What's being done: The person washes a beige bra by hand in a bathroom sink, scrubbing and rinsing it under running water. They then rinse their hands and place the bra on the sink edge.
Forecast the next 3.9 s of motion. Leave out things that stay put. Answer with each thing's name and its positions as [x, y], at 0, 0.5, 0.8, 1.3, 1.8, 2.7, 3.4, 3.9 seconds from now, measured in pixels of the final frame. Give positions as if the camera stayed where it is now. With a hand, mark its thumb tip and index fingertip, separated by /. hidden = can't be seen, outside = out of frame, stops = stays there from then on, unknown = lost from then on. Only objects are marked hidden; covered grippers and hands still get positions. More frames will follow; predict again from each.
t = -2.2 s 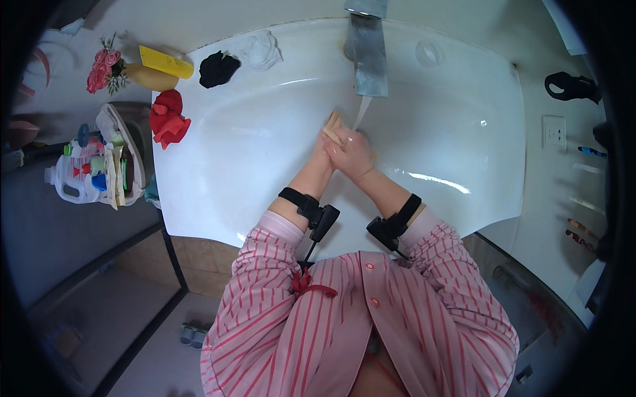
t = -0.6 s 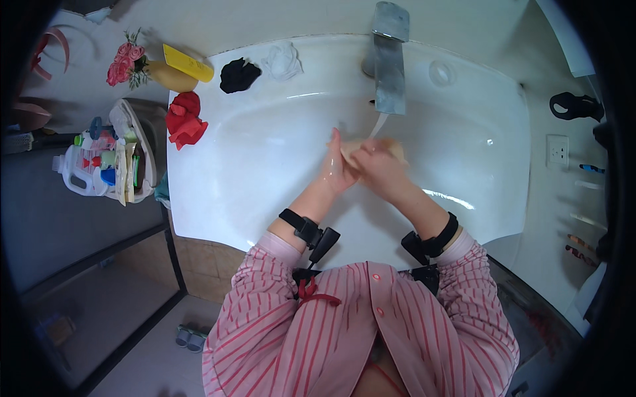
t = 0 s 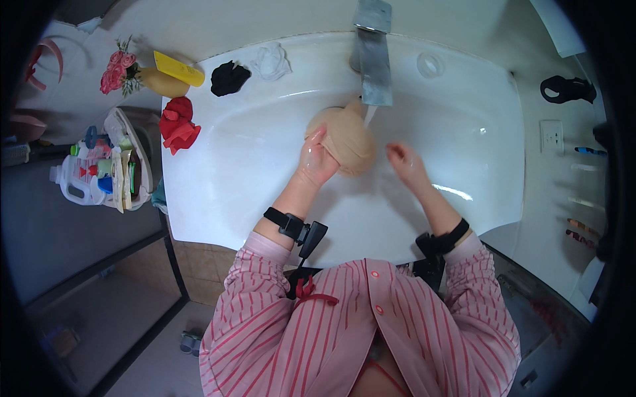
beige bra: [344, 139] [362, 144] [353, 152] [357, 141] [354, 153] [357, 151] [363, 165] [359, 154]
left hand: [326, 124]/[344, 118] [336, 129]/[355, 132] [331, 126]/[346, 125] [336, 123]/[339, 122] [342, 127]/[360, 130] [341, 127]/[342, 126] [344, 128]/[359, 132] [350, 148]/[343, 134]
right hand: [388, 153]/[386, 149] [373, 120]/[365, 118] [375, 129]/[367, 131] [371, 121]/[372, 119] [349, 125]/[352, 128] [376, 129]/[384, 137] [339, 143]/[341, 141] [356, 115]/[357, 122]

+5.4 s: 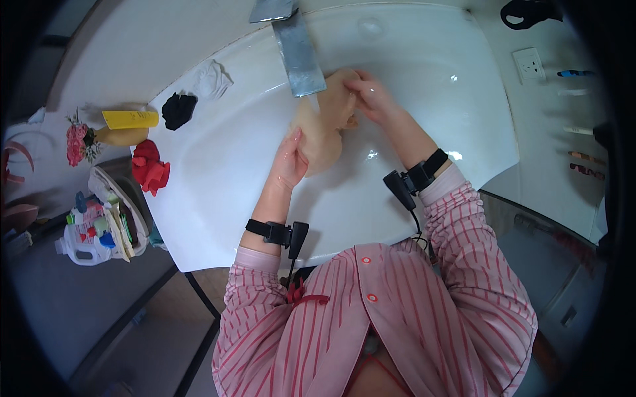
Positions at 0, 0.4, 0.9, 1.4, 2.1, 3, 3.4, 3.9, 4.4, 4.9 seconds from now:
beige bra: [324, 123] [330, 131] [333, 139] [327, 139] [324, 137] [310, 134] [320, 116] [319, 133] [309, 131] [304, 128]
left hand: [296, 127]/[310, 119] [302, 121]/[321, 111] [302, 132]/[289, 111] [325, 134]/[320, 106] [293, 109]/[311, 110] [307, 117]/[320, 113] [284, 119]/[308, 115] [288, 119]/[310, 117] [300, 115]/[317, 113] [293, 117]/[313, 111]
right hand: [348, 75]/[340, 73] [350, 99]/[334, 116] [348, 131]/[324, 116] [348, 120]/[330, 107] [326, 124]/[325, 106] [301, 119]/[310, 116] [320, 110]/[316, 108] [286, 152]/[290, 160] [298, 110]/[306, 108] [310, 130]/[307, 123]

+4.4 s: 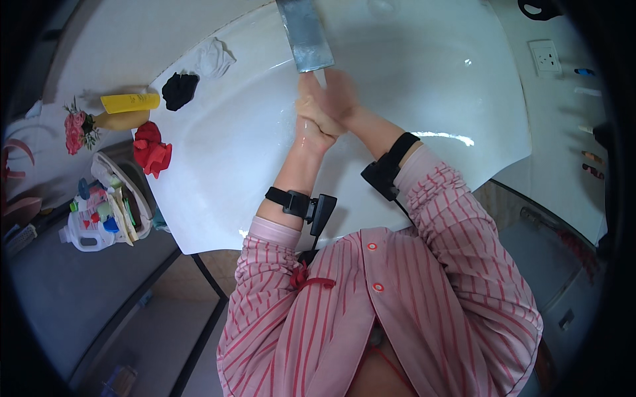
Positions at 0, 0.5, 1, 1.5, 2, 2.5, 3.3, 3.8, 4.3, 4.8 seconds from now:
beige bra: [317, 109] [312, 106] [315, 123] [353, 96] [354, 92] [344, 102] [325, 113] [321, 116] [341, 114] [329, 119]
left hand: [307, 92]/[325, 90] [301, 94]/[321, 88] [305, 102]/[323, 97] [317, 102]/[330, 104] [316, 92]/[345, 96] [353, 117]/[342, 99] [298, 98]/[309, 95] [309, 105]/[311, 95] [351, 123]/[346, 109] [320, 99]/[335, 98]
right hand: [306, 87]/[314, 85] [318, 108]/[315, 101] [295, 127]/[307, 130] [362, 62]/[361, 64] [386, 56]/[371, 58] [368, 89]/[360, 101] [354, 103]/[351, 94] [357, 102]/[350, 101] [346, 84]/[324, 96] [325, 118]/[326, 112]

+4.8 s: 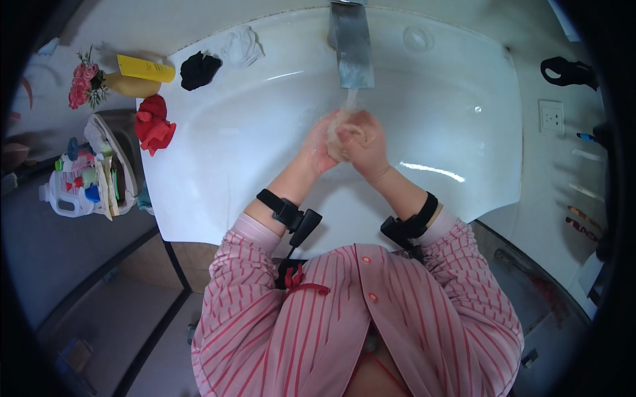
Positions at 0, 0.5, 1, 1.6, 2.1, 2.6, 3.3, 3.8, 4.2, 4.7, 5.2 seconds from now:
beige bra: [342, 135] [331, 135] [351, 119] [340, 124] [347, 148] [340, 113] [342, 119] [351, 140] [350, 152] [334, 113] [349, 122]
left hand: [335, 114]/[350, 115] [358, 120]/[367, 129] [346, 121]/[343, 115] [331, 105]/[340, 106] [369, 134]/[371, 143] [335, 104]/[335, 100] [347, 119]/[336, 101] [370, 121]/[376, 126] [360, 140]/[365, 142] [324, 105]/[319, 93] [354, 128]/[349, 102]
right hand: [340, 134]/[342, 128] [327, 162]/[326, 149] [354, 91]/[341, 101] [345, 114]/[351, 106] [335, 195]/[335, 191] [348, 99]/[350, 87] [358, 100]/[351, 101] [340, 173]/[339, 171] [335, 194]/[331, 190] [353, 101]/[349, 101] [363, 96]/[344, 102]

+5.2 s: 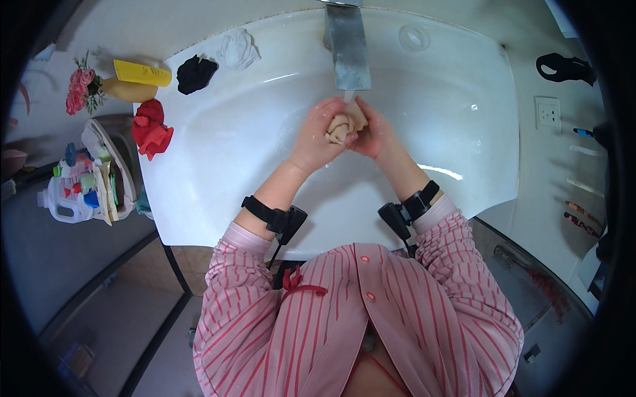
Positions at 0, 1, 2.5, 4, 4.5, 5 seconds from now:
beige bra: [345, 124] [332, 122] [334, 143] [338, 123] [340, 137] [333, 132]
left hand: [350, 131]/[345, 105] [338, 110]/[351, 111] [348, 120]/[356, 123] [336, 113]/[332, 105] [357, 116]/[373, 118] [333, 104]/[347, 103]
right hand: [359, 98]/[340, 104] [337, 151]/[331, 143] [327, 159]/[323, 152] [348, 106]/[344, 101] [324, 158]/[335, 148] [327, 117]/[332, 115]

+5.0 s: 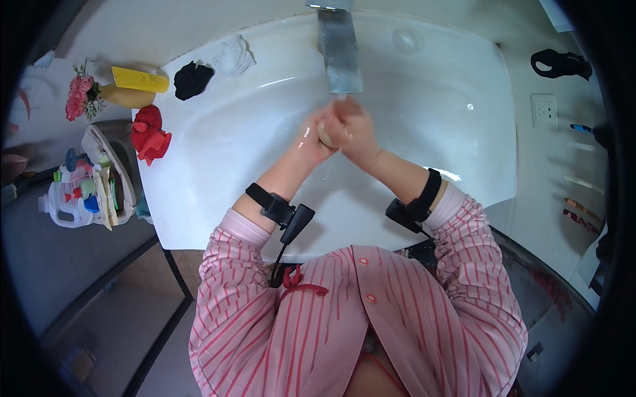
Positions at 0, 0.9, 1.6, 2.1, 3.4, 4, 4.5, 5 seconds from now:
beige bra: [328, 134] [343, 124] [332, 127] [350, 115] [284, 128] [305, 130] [350, 120] [330, 121]
left hand: [328, 106]/[342, 105] [335, 109]/[338, 107] [331, 102]/[344, 105] [338, 118]/[336, 112] [252, 113]/[259, 112] [272, 111]/[281, 111] [353, 127]/[358, 117] [320, 101]/[329, 102]
right hand: [322, 119]/[327, 116] [353, 104]/[353, 102] [329, 113]/[331, 105] [350, 95]/[344, 99] [346, 137]/[339, 129] [342, 134]/[339, 131] [360, 93]/[337, 105] [344, 106]/[349, 104]

